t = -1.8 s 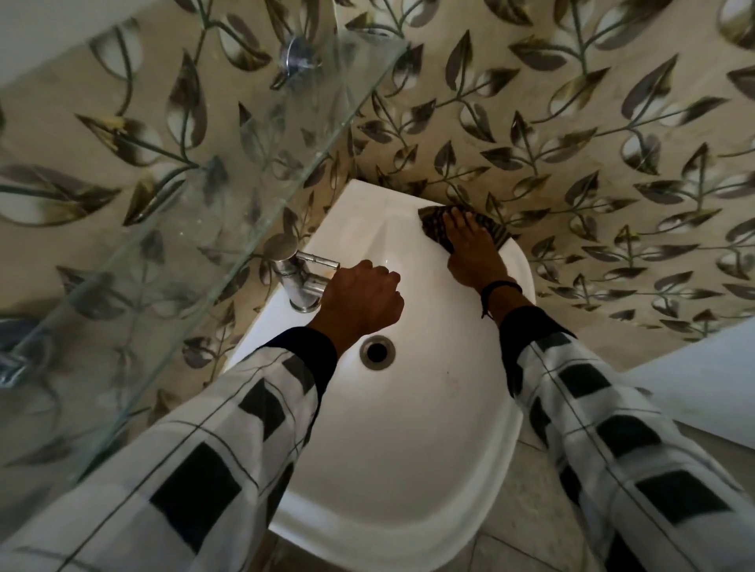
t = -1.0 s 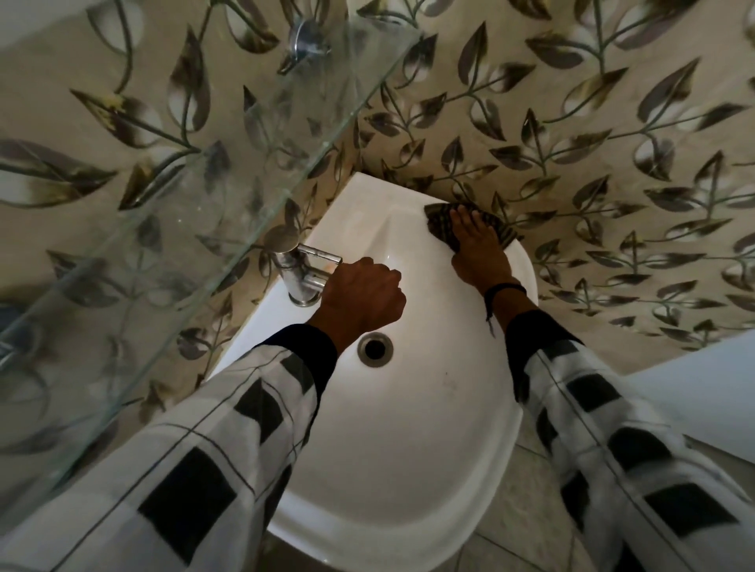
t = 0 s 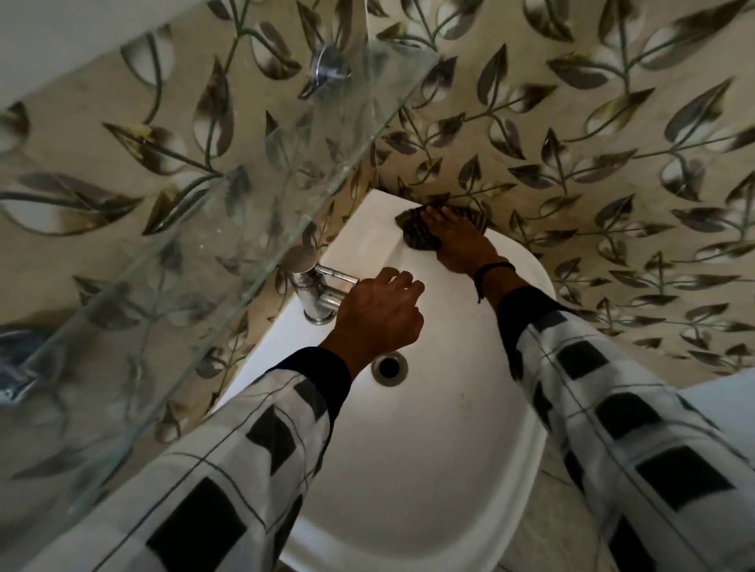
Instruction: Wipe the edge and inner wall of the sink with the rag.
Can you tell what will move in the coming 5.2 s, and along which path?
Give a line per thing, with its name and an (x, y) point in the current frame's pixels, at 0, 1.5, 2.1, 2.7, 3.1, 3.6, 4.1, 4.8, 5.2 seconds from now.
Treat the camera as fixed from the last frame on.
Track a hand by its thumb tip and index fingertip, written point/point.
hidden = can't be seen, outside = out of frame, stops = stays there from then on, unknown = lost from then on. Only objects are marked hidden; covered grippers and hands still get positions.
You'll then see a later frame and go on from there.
dark patterned rag: (434, 225) (384, 208) (374, 215) (390, 199) (383, 209) (456, 246) (404, 212) (378, 216) (384, 225)
left hand: (412, 311)/(409, 296) (404, 318)/(397, 315) (402, 316)/(395, 317) stops
right hand: (442, 246)/(429, 209) (384, 215)/(380, 205) (377, 227)/(371, 204) (375, 215)/(377, 194) (382, 223)/(377, 203) (457, 264)/(447, 248) (419, 220)/(410, 203) (389, 207)/(378, 209) (384, 197)/(366, 190)

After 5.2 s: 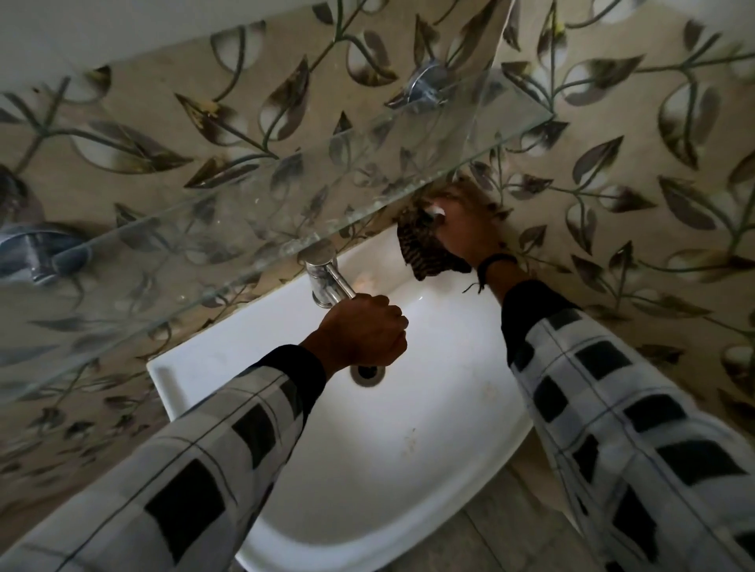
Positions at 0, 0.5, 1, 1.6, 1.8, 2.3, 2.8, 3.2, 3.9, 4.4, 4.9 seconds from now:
dark patterned rag: (426, 245) (417, 246) (417, 254) (453, 227) (466, 236) (464, 259) (522, 356) (506, 310) (457, 238) (417, 250) (404, 261)
right hand: (439, 220)/(427, 205) (434, 239)/(434, 223) (436, 244)/(434, 238) (430, 241)/(437, 216) (418, 236)/(431, 216) (461, 279)/(457, 248) (492, 374)/(485, 349) (482, 330)/(466, 301) (423, 250)/(425, 233) (395, 266)/(385, 242) (383, 279)/(371, 258)

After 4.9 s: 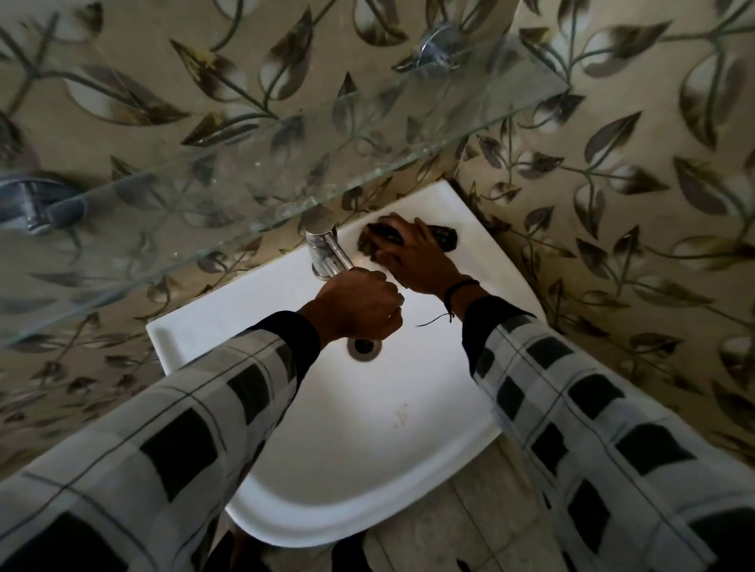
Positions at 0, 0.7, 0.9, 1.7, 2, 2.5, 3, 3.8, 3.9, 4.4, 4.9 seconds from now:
dark patterned rag: (406, 237) (397, 238) (400, 234) (389, 242) (387, 241) (388, 245) (386, 251) (381, 256) (379, 261) (384, 248) (431, 229)
left hand: (394, 307)/(371, 312) (390, 313)/(374, 316) (393, 323)/(388, 320) (271, 335)/(279, 300) stops
right hand: (383, 254)/(373, 233) (372, 250)/(364, 226) (375, 245)/(366, 224) (360, 258)/(352, 235) (360, 256)/(352, 230) (362, 264)/(352, 238) (356, 272)/(347, 244) (349, 287)/(349, 245) (351, 291)/(351, 249) (355, 263)/(349, 232) (408, 222)/(417, 201)

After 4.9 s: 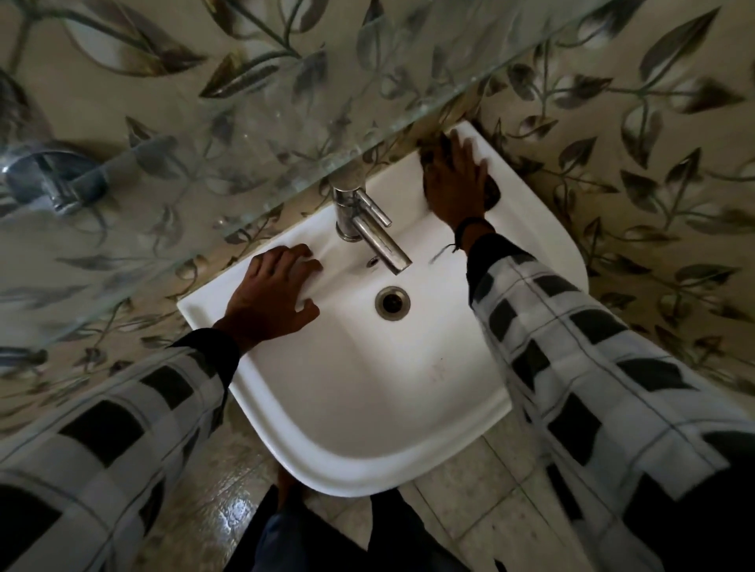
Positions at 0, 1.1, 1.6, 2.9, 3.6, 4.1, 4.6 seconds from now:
dark patterned rag: (457, 177) (404, 206) (404, 205) (455, 175) (479, 166) (415, 199) (393, 243)
right hand: (432, 171)/(439, 147) (372, 232)/(368, 194) (368, 225)/(368, 191) (430, 175)/(432, 146) (449, 150)/(467, 128) (379, 218)/(374, 183) (373, 239)/(386, 207)

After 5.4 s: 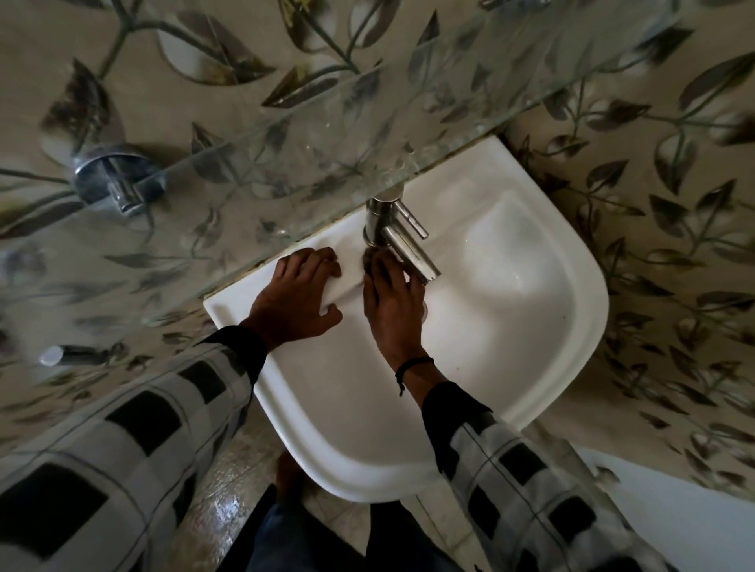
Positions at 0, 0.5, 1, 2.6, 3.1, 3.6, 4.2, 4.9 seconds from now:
dark patterned rag: (380, 262) (375, 264) (417, 316) hidden hidden hidden (416, 259) (426, 251)
right hand: (372, 276)/(376, 257) (370, 286)/(367, 262) (425, 289)/(424, 279) unknown

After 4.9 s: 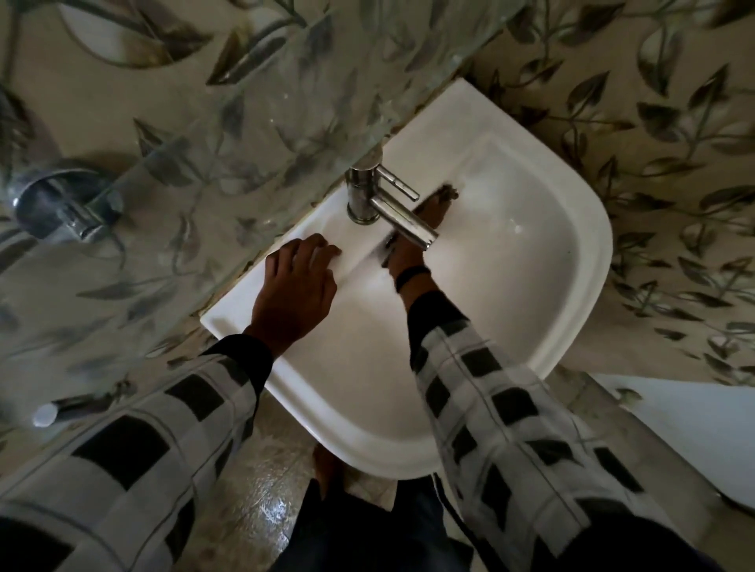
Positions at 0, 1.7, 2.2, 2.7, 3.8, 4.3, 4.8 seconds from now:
dark patterned rag: (415, 216) hidden (389, 252) (375, 272) (345, 292) (345, 284) (333, 300)

